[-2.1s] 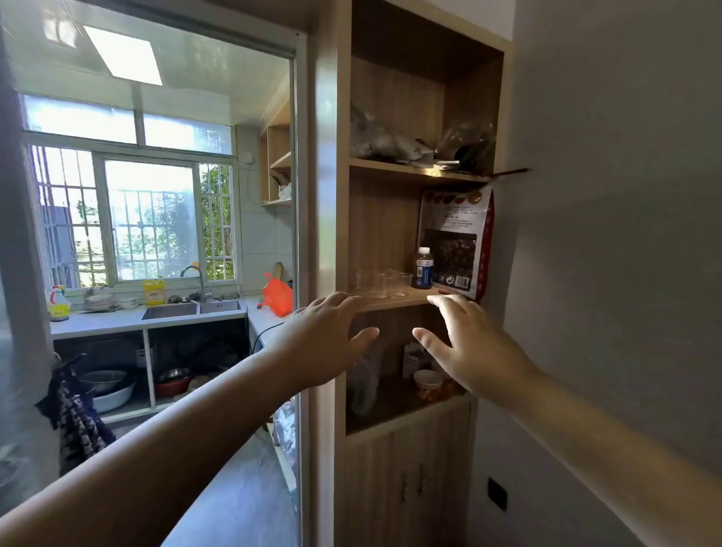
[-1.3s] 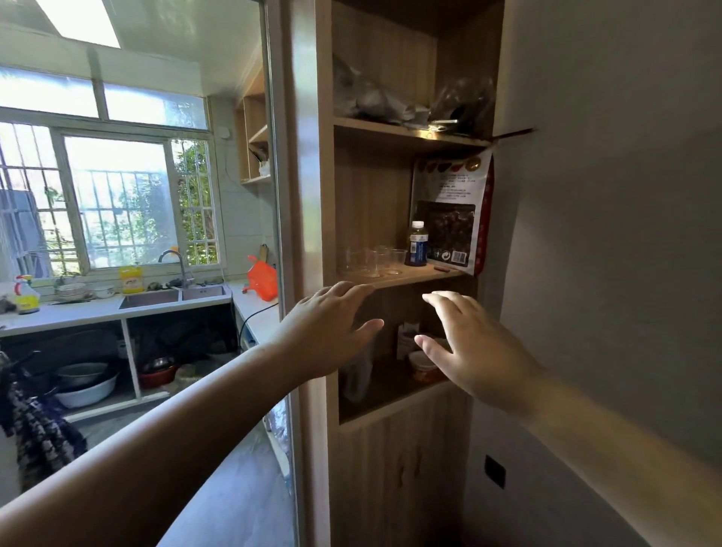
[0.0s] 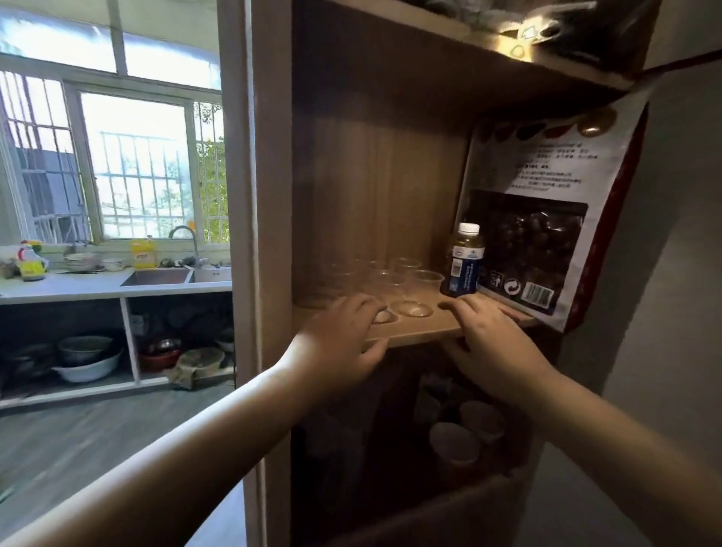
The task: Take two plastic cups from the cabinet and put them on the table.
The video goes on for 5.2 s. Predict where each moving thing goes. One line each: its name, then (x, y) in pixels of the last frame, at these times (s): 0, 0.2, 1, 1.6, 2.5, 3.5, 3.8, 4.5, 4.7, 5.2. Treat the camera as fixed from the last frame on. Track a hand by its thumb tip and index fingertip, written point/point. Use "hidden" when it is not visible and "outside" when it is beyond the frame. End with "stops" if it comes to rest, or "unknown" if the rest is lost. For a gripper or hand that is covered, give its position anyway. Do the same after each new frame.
clear plastic cup: (384, 294) (384, 294) (378, 303) (331, 324) hidden hidden hidden hidden hidden hidden
clear plastic cup: (420, 292) (420, 292) (421, 296) (379, 306) hidden hidden hidden hidden hidden hidden
left hand: (387, 334)/(390, 298) (397, 319)/(400, 282) (407, 292)/(404, 291) (354, 333)/(350, 335) unknown
right hand: (438, 335)/(435, 300) (427, 314)/(427, 280) (429, 295)/(419, 284) (392, 313)/(392, 313) unknown

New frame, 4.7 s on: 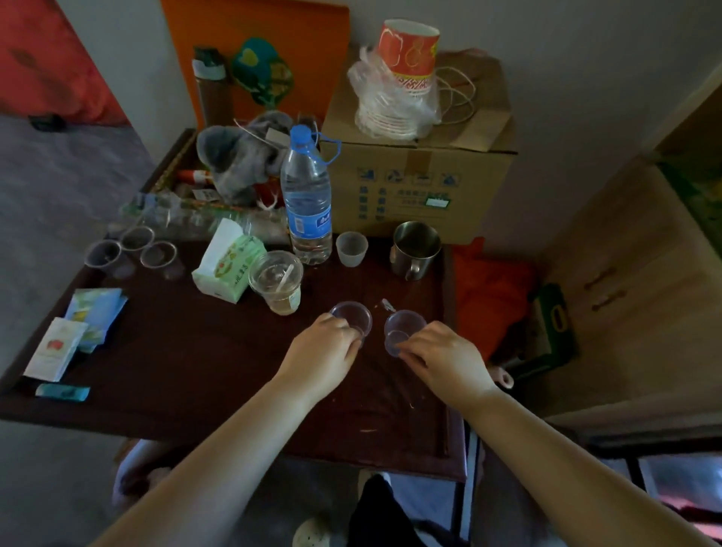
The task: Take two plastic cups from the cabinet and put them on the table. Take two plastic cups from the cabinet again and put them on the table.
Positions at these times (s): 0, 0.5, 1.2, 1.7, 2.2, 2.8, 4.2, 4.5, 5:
clear plastic cup: (351, 321) (357, 302) (355, 306) (358, 313) stops
clear plastic cup: (404, 332) (395, 302) (392, 305) stops
left hand: (360, 337)/(362, 336) (364, 318)/(367, 311) (364, 325)/(360, 312) (371, 316)/(366, 283) (396, 429)/(432, 310) unknown
right hand: (401, 354)/(402, 354) (397, 318)/(396, 314) (396, 322)/(391, 313) (397, 315)/(407, 283) (448, 410)/(534, 348) unknown

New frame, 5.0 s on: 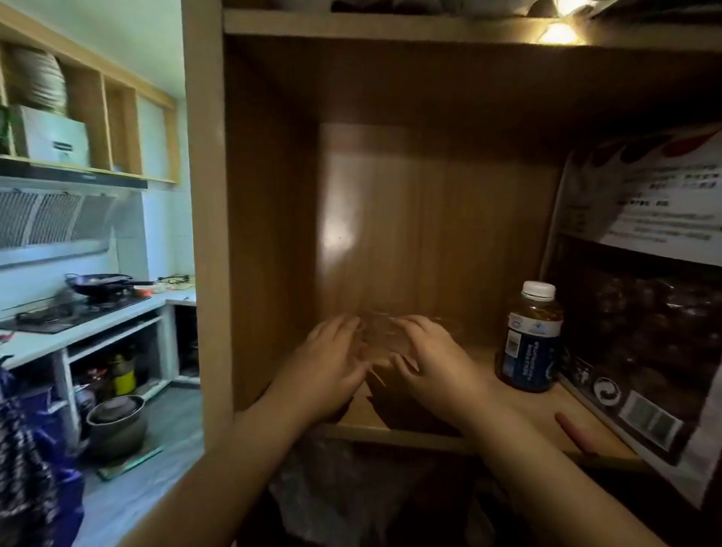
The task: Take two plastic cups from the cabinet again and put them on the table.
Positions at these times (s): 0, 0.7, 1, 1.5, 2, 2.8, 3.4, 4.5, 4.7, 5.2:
clear plastic cup: (344, 334) (345, 340) (342, 352) (97, 419) hidden hidden hidden hidden hidden hidden
clear plastic cup: (387, 338) (381, 345) (383, 356) (175, 394) outside hidden hidden hidden hidden hidden
left hand: (372, 355)/(360, 309) (367, 343)/(375, 335) (350, 365)/(355, 359) (11, 457)/(11, 450) unknown
right hand: (386, 352)/(386, 311) (392, 356)/(372, 335) (390, 366)/(367, 350) (97, 424)/(59, 417) unknown

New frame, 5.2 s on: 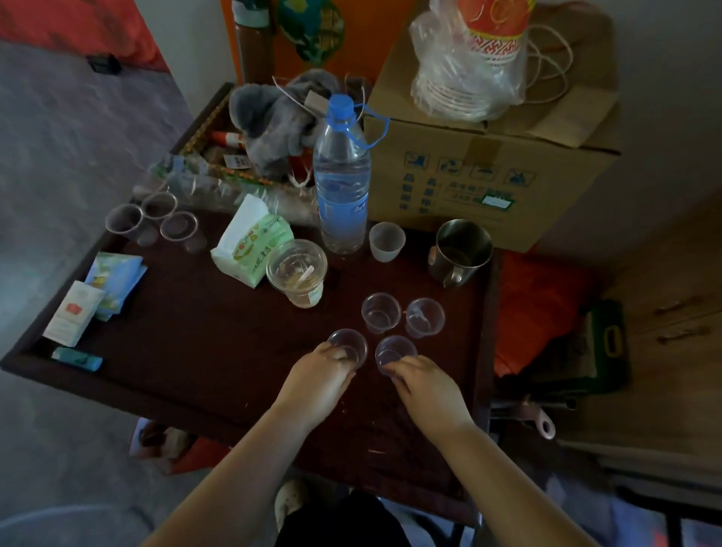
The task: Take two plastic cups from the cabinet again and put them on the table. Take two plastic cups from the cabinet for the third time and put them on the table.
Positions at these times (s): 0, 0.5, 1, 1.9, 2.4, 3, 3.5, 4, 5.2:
left hand: (357, 369)/(361, 359) (353, 371)/(358, 357) (351, 366)/(359, 349) outside unknown
right hand: (392, 373)/(382, 364) (393, 374)/(381, 359) (394, 374)/(388, 355) outside unknown

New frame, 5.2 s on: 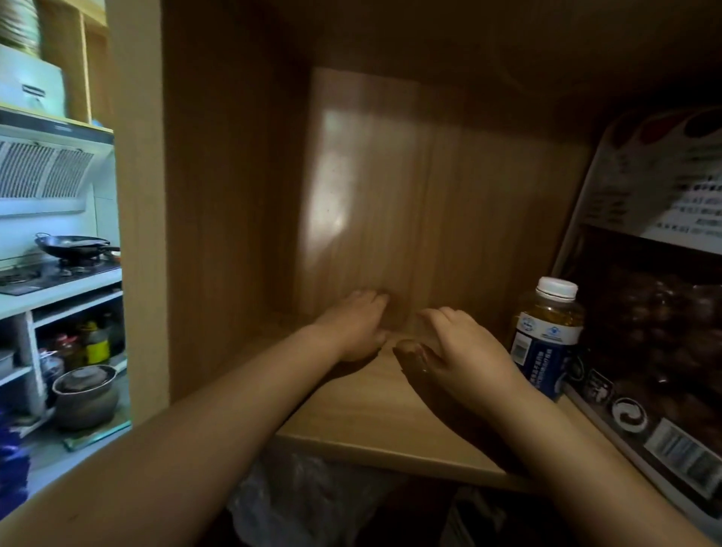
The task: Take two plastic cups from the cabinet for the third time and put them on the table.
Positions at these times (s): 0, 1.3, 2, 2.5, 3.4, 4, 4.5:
clear plastic cup: (370, 316) outside hidden hidden hidden hidden hidden
clear plastic cup: (422, 335) outside hidden hidden hidden hidden hidden
left hand: (390, 330)/(388, 290) outside unknown
right hand: (408, 342)/(411, 303) (0, 464)/outside unknown

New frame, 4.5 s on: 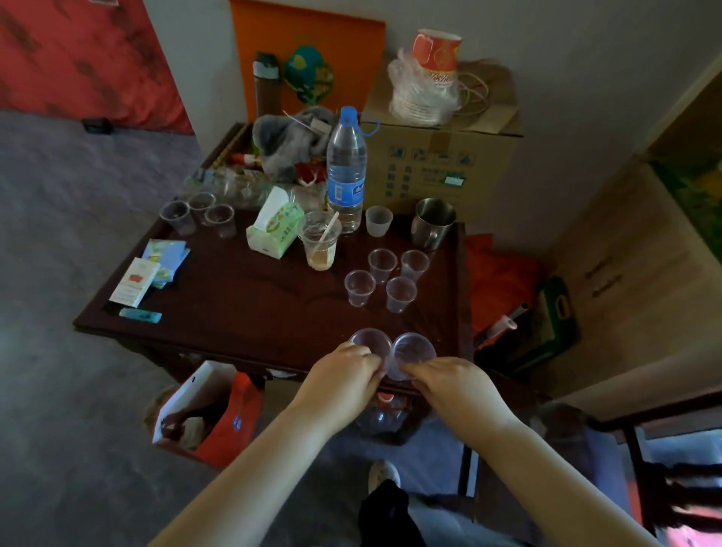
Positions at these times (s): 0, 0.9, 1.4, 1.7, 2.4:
clear plastic cup: (370, 351) (386, 321) (386, 320) (387, 319) (379, 327)
clear plastic cup: (411, 355) (424, 323) (426, 314) (427, 313) (415, 322)
left hand: (383, 365)/(381, 365) (395, 329)/(394, 327) (387, 335)/(397, 326) (392, 332)/(397, 324) (375, 327)/(383, 305)
right hand: (415, 383)/(399, 364) (448, 348)/(429, 335) (442, 340)/(429, 326) (442, 334)/(430, 320) (419, 338)/(421, 319)

